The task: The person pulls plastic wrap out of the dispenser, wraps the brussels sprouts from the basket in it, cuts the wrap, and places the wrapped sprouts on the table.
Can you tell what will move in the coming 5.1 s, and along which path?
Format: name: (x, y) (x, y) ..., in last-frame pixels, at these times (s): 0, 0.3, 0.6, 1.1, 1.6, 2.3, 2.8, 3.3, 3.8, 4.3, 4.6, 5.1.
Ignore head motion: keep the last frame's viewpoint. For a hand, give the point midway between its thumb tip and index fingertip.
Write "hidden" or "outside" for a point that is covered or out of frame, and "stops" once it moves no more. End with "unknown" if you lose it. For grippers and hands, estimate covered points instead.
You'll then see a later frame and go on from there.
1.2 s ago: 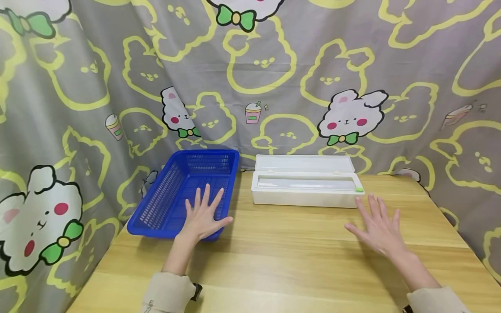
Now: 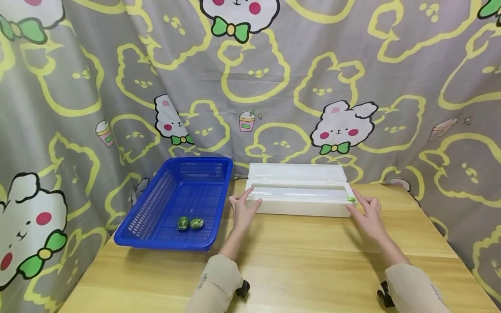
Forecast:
clear plastic wrap sheet: (299, 194) (299, 194) (300, 196) (301, 195) (301, 193) (302, 188) (303, 183) (304, 181) (305, 180) stops
left hand: (257, 195) (256, 194) (258, 194) (261, 194) (260, 189) (259, 179) (257, 171) (256, 165) (254, 161) (252, 158) (251, 156) (249, 152)
right hand: (354, 198) (350, 196) (346, 198) (343, 198) (345, 195) (346, 181) (353, 175) (359, 170) (364, 165) (370, 162) (372, 159) (376, 155)

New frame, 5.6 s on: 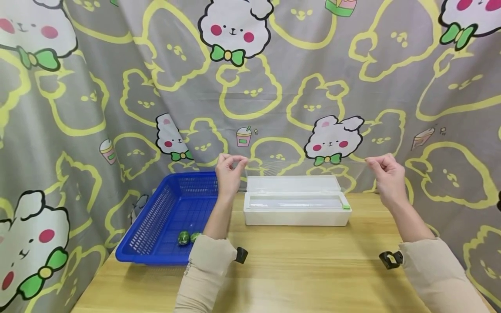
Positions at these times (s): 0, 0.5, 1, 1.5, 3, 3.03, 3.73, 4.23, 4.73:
clear plastic wrap sheet: (303, 182) (304, 182) (306, 193) (308, 209) (301, 256) (301, 256) (301, 263) (301, 263) (301, 267)
left hand: (246, 159) (245, 158) (242, 185) (238, 209) (244, 307) (245, 308) (257, 298) (256, 293) (253, 287)
right hand: (368, 159) (378, 162) (389, 193) (396, 218) outside outside outside (355, 299) (352, 294)

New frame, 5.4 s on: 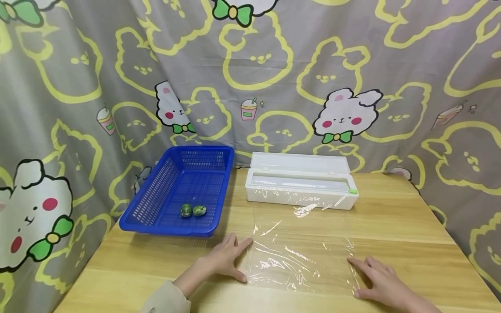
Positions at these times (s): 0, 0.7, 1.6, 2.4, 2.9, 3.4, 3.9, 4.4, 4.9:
green brussels sprout: (186, 210) (186, 210) (186, 210) (186, 211) (185, 213) (191, 199) (222, 195) (247, 206) (268, 223)
left hand: (250, 262) (230, 236) (188, 202) (189, 213) (187, 216) (193, 201) (224, 198) (250, 209) (272, 228)

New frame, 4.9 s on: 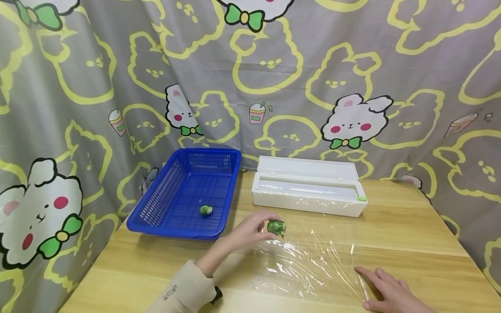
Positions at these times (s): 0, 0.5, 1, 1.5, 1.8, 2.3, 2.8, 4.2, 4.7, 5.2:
clear plastic wrap sheet: (307, 255) (307, 255) (307, 255) (307, 255) (307, 255) (311, 253) (311, 252) (310, 239) stops
green brussels sprout: (276, 228) (301, 256) (307, 264) stops
left hand: (280, 233) (305, 263) (311, 272) (306, 272) (292, 270) (272, 282) (258, 293) (263, 252) (261, 255) (258, 257)
right hand: (361, 288) (361, 287) (362, 287) (361, 287) (363, 287) (369, 283) (369, 309) (364, 272) (360, 272) (360, 274)

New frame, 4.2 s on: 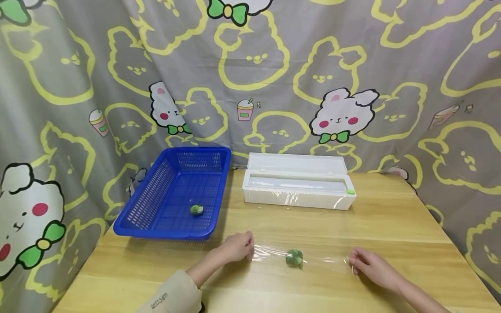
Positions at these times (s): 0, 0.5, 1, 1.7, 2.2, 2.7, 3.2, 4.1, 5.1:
clear plastic wrap sheet: (301, 235) (300, 236) (299, 236) (301, 236) (302, 236) (301, 233) (300, 231) (298, 224) (298, 218)
green brussels sprout: (294, 257) (294, 257) (294, 257) (294, 257) (295, 258) (296, 258) (297, 258) (293, 250) (293, 241)
left hand: (254, 250) (252, 253) (249, 255) (268, 253) (294, 259) (294, 261) (295, 261) (293, 249) (291, 242)
right hand: (353, 265) (349, 265) (350, 267) (352, 270) (352, 270) (352, 255) (309, 260) (300, 252) (298, 239)

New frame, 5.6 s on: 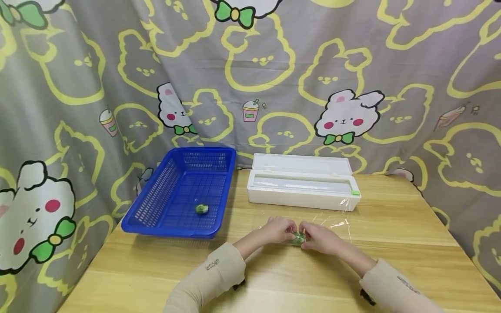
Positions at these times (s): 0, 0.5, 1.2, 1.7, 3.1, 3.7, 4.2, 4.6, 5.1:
green brussels sprout: (298, 238) (299, 235) (298, 229) (298, 224) (296, 214) stops
left hand: (297, 238) (299, 233) (296, 231) (296, 225) (297, 214) stops
right hand: (302, 243) (302, 238) (301, 225) (299, 228) (301, 216) (300, 212) (332, 184) (352, 185) (354, 191)

